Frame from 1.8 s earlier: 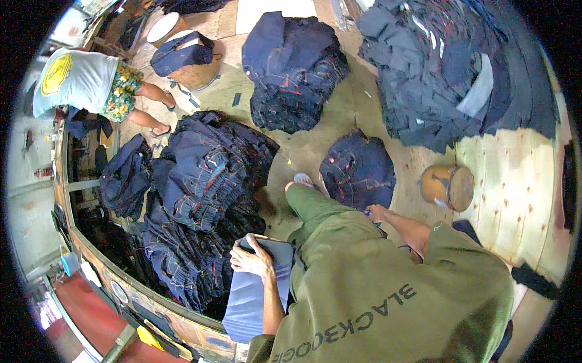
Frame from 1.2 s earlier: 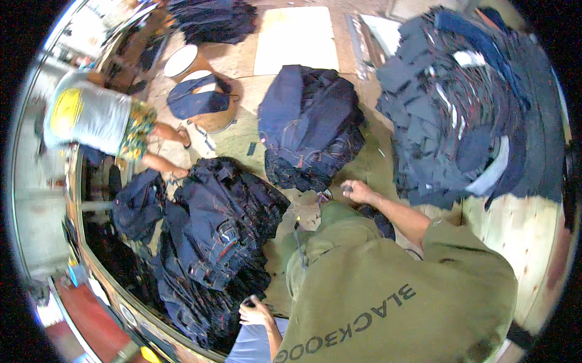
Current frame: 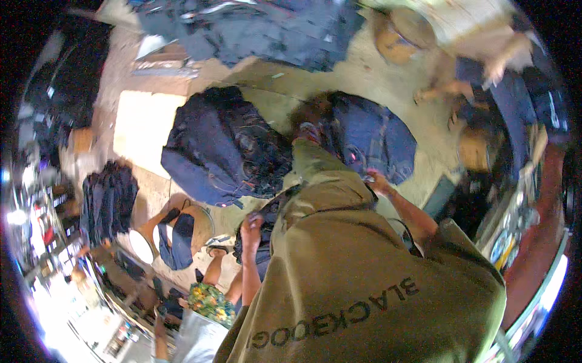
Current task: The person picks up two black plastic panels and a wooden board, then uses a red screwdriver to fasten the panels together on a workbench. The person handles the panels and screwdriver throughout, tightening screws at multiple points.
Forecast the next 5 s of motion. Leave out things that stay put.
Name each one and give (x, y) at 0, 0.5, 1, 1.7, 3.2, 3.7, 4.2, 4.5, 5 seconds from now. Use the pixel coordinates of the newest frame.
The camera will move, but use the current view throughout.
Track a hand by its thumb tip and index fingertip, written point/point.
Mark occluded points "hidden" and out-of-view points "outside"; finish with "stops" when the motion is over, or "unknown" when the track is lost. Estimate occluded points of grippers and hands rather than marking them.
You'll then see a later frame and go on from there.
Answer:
left hand: (259, 218)/(257, 212) (264, 185)/(264, 185) (237, 128)/(238, 132) (189, 121)/(194, 124) (71, 166)/(73, 169) (92, 138)/(95, 135) (66, 189)/(69, 189) (63, 194)/(65, 195) (71, 182)/(73, 181)
right hand: (364, 183)/(363, 174) (352, 114)/(350, 110) (277, 76)/(272, 74) (170, 77)/(171, 78) (92, 115)/(92, 116) (81, 119)/(82, 120) (75, 141)/(75, 142) (72, 153)/(73, 152) (65, 160)/(66, 160)

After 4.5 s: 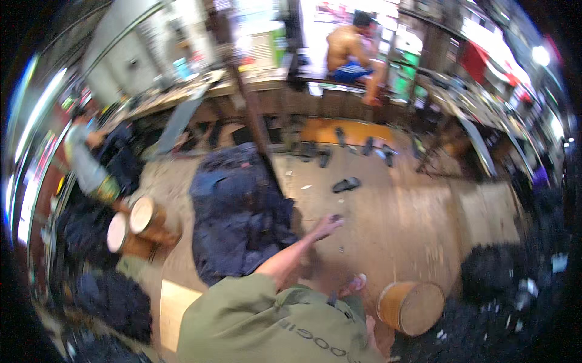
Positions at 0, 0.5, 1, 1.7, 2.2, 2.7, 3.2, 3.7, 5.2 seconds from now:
small dark pad with white stripe: hidden hidden (453, 97) (453, 97) (453, 97) (452, 100) (462, 95) (484, 109) (503, 160)
left hand: (341, 223)/(338, 219) (330, 258)/(328, 261) (397, 163)/(394, 163) (417, 170)/(414, 172) (450, 103)/(448, 101) (449, 103)/(451, 98) (458, 93)/(456, 92) (480, 107)/(478, 110) (501, 159)/(500, 161)
right hand: (365, 314)/(365, 314) (422, 275)/(422, 275) (443, 233)/(443, 234) (479, 148)/(480, 144) (476, 142)/(478, 139) (479, 148)/(483, 152) (480, 148)/(483, 151) (486, 112)/(485, 112) (503, 160)/(503, 162)

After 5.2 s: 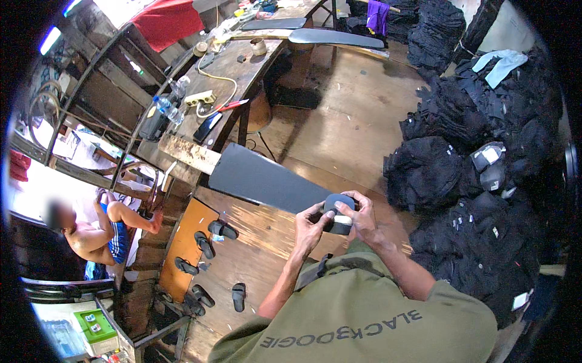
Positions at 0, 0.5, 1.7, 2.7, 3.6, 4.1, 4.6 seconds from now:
small dark pad with white stripe: (339, 214) (402, 160) (344, 44) (330, 62) (326, 51) (332, 58) (333, 62)
left hand: (333, 211)/(331, 202) (395, 159)/(388, 157) (338, 49)/(336, 51) (309, 66)/(316, 69) (307, 51)/(316, 59) (309, 60)/(321, 68) (310, 64)/(320, 70)
right hand: (338, 204)/(339, 198) (397, 155)/(395, 154) (340, 44)/(338, 48) (321, 37)/(322, 42) (345, 32)/(346, 36) (326, 28)/(325, 32) (299, 27)/(298, 27)

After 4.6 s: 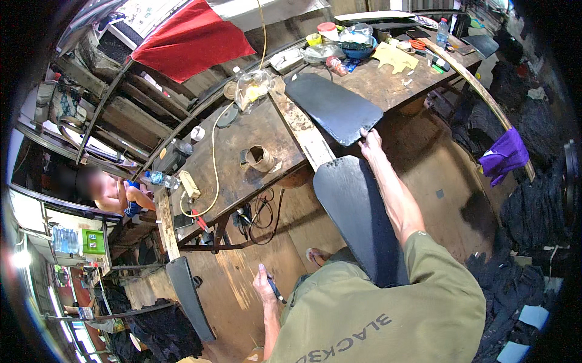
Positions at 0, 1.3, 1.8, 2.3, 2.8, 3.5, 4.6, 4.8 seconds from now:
black plastic panel: (334, 107) (385, 238) (413, 287) (473, 298) (498, 275) (485, 164) (381, 95) (380, 96)
small dark pad with white stripe: (276, 290) (305, 297) (343, 328) (342, 312) (395, 288) (461, 230) (411, 135) (412, 135)
left hand: (260, 266)/(269, 276) (315, 274)/(317, 266) (366, 318)/(366, 305) (348, 286)/(357, 295) (405, 259)/(403, 266) (469, 204)/(463, 200) (392, 118)/(387, 123) (392, 121)/(391, 126)
right hand: (361, 129)/(365, 125) (444, 182)/(446, 173) (428, 288)/(438, 274) (487, 307)/(492, 298) (501, 279)/(507, 271) (504, 172)/(501, 155) (404, 20)/(406, 20) (404, 19)/(410, 26)

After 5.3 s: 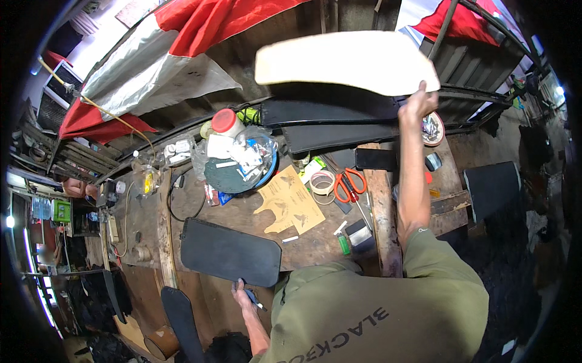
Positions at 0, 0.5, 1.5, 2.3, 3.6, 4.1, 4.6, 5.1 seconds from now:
black plastic panel: (230, 252) (256, 257) (256, 257) (256, 257) (256, 257) (253, 263) (252, 258) (313, 155)
black plastic panel: (329, 107) (329, 107) (344, 89) (272, 79) (207, 299) (222, 308) (211, 309) (208, 288)
pale wooden board: (347, 62) (258, 174) (203, 248) (212, 249) (216, 265) (217, 253) (193, 224) (329, 108)
small dark pad with white stripe: (255, 300) (219, 300) (237, 325) (255, 304) (239, 345) (252, 331) (242, 335) (238, 320)
left hand: (238, 279)/(236, 280) (181, 281)/(198, 260) (222, 304)/(215, 288) (242, 288)/(237, 277) (222, 331)/(219, 323) (227, 324)/(230, 314) (216, 326)/(220, 313) (212, 310)/(216, 296)
right hand: (422, 83)/(425, 81) (331, 107)/(327, 98) (376, 98)/(382, 97) (331, 22)/(325, 18) (202, 253)/(205, 233) (239, 257)/(247, 238) (237, 241)/(250, 198) (335, 126)/(353, 139)

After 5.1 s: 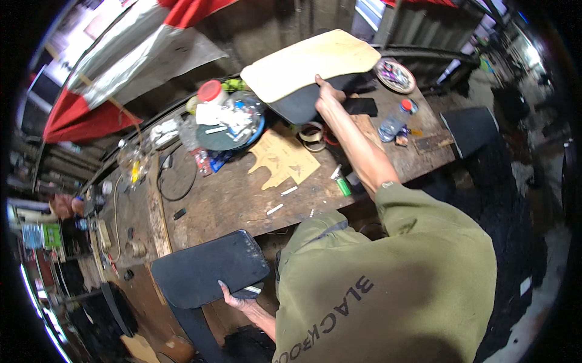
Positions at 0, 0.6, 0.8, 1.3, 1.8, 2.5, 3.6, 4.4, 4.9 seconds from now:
black plastic panel: (300, 104) (296, 84) (292, 93) hidden hidden hidden hidden hidden hidden
black plastic panel: (211, 269) (208, 294) (215, 322) outside outside (178, 292) (183, 279) outside outside
long tapered black panel: (195, 331) (195, 331) (195, 331) (187, 336) (164, 277) (301, 49) (315, 62) hidden hidden
small dark pad with white stripe: (249, 291) (256, 308) (263, 326) (279, 362) outside (219, 307) (245, 294) outside hidden
red-handled screwdriver: hidden hidden hidden hidden hidden hidden hidden (308, 152) (238, 297)
left hand: (220, 284)/(221, 270) (223, 307)/(220, 301) (232, 329)/(230, 324) outside outside (187, 304)/(187, 295) (214, 284)/(209, 283) outside outside
right hand: (316, 78)/(334, 91) (307, 85)/(314, 78) (246, 133)/(248, 125) (190, 285)/(194, 277) (172, 201)/(178, 193) (381, 54)/(380, 60) (351, 139)/(344, 125) (298, 137)/(298, 124) (228, 279)/(236, 275)

